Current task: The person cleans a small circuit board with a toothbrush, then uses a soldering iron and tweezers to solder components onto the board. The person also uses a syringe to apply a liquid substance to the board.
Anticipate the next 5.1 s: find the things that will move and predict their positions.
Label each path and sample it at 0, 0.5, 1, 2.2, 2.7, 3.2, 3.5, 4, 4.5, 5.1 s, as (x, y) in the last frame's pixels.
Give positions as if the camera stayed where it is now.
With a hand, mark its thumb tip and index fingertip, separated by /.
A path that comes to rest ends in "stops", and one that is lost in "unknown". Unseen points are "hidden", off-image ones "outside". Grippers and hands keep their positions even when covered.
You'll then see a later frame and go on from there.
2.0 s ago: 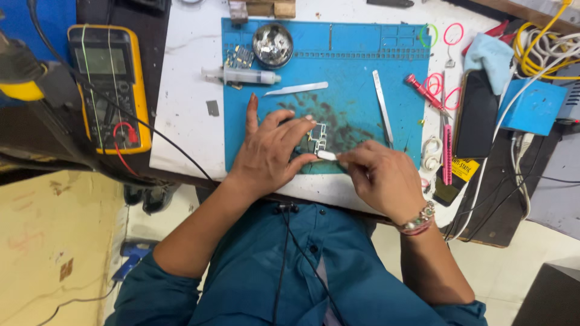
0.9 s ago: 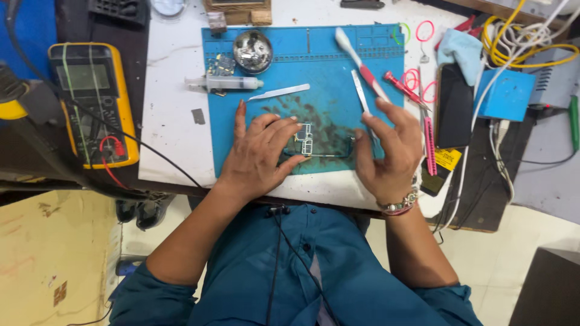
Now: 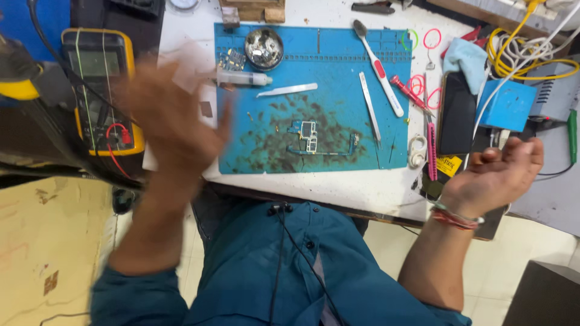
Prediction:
right hand: (534, 150)/(528, 146) (389, 160)/(398, 159) (372, 168)/(380, 166) (344, 159)/(349, 154) (337, 162)/(343, 161) (335, 162)/(342, 160) (336, 162)/(342, 159) (344, 160)/(350, 157) (337, 162)/(344, 161) (336, 161)/(343, 160)

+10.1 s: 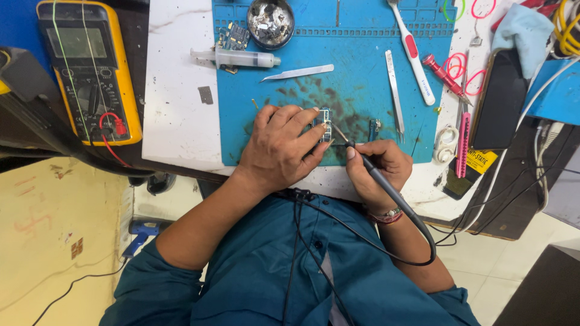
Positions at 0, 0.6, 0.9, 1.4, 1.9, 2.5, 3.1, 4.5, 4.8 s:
U-shaped circuit board with silver frames: (324, 127) (326, 127) (325, 127) (325, 126) (323, 126) (324, 125) (331, 153) stops
grey soldering iron: (375, 175) (377, 173) (378, 175) (375, 175) (374, 174) (376, 173) (396, 177) (422, 167) (423, 164)
clear plastic syringe: (239, 58) (239, 58) (239, 58) (239, 58) (239, 58) (239, 58) (239, 58) (300, 141) (300, 140)
straight metal tweezers: (394, 93) (394, 93) (394, 93) (394, 93) (394, 93) (394, 93) (394, 93) (409, 138) (410, 136)
left hand: (325, 145)/(321, 125) (326, 145)/(322, 125) (326, 146)/(322, 125) (325, 145)/(321, 125) (325, 145)/(321, 124) (325, 144)/(321, 124) (313, 135)/(312, 113) (299, 141)/(299, 126) (300, 142)/(299, 127)
right hand: (351, 148)/(360, 149) (353, 148)/(361, 149) (355, 149)/(364, 148) (351, 149)/(360, 148) (351, 149)/(359, 149) (354, 147)/(362, 147) (368, 141)/(374, 142) (408, 147)/(410, 134) (410, 144)/(411, 132)

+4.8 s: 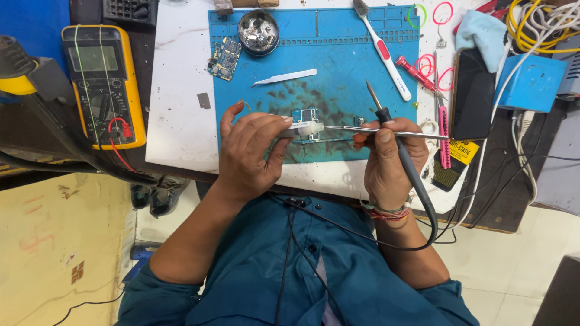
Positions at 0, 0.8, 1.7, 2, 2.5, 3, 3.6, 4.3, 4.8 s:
U-shaped circuit board with silver frames: (311, 128) (311, 128) (311, 128) (311, 128) (311, 128) (311, 128) (307, 113) stops
grey soldering iron: (400, 150) (399, 149) (403, 151) (382, 168) (361, 175) (381, 165) (359, 171) (354, 170) (354, 169)
clear plastic syringe: (290, 131) (291, 131) (277, 114) (254, 92) stops
straight metal tweezers: (388, 132) (387, 133) (389, 132) (376, 148) (334, 141) (282, 111) (289, 123) (289, 126) (283, 123)
left hand: (290, 138)/(289, 123) (291, 137)/(289, 122) (278, 123)/(276, 107) (293, 123)/(290, 104) (328, 150)/(331, 132) (303, 116)/(299, 109) (308, 122)/(302, 117) (309, 122)/(301, 116) (303, 119)/(295, 116)
right hand: (386, 133)/(386, 124) (386, 133)/(386, 124) (390, 134)/(392, 124) (362, 138)/(373, 134) (330, 150)/(342, 148) (371, 146)/(373, 125) (337, 149)/(345, 147) (331, 147)/(340, 147) (331, 147)/(339, 147)

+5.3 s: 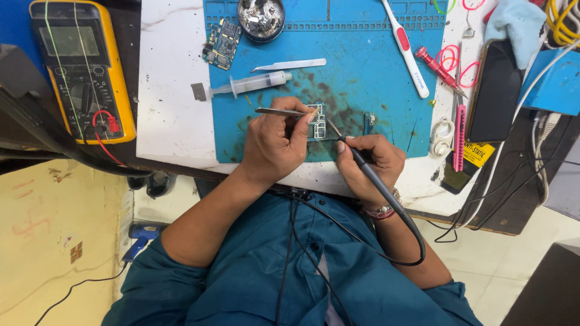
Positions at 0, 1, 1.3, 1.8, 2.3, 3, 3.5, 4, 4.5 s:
grey soldering iron: (366, 168) (366, 169) (367, 169) (367, 170) (367, 170) (367, 171) (368, 170) (367, 160) (378, 178)
right hand: (342, 143)/(351, 143) (341, 143)/(350, 143) (341, 144)/(350, 143) (341, 144)/(349, 143) (340, 144)/(349, 143) (342, 145)/(350, 144) (341, 145)/(349, 143) (351, 142)/(358, 118) (359, 152)/(362, 139)

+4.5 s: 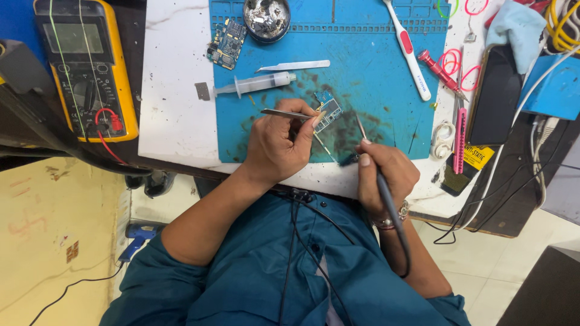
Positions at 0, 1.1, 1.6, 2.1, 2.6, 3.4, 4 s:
right hand: (363, 154)/(367, 141) (348, 148)/(360, 147) stops

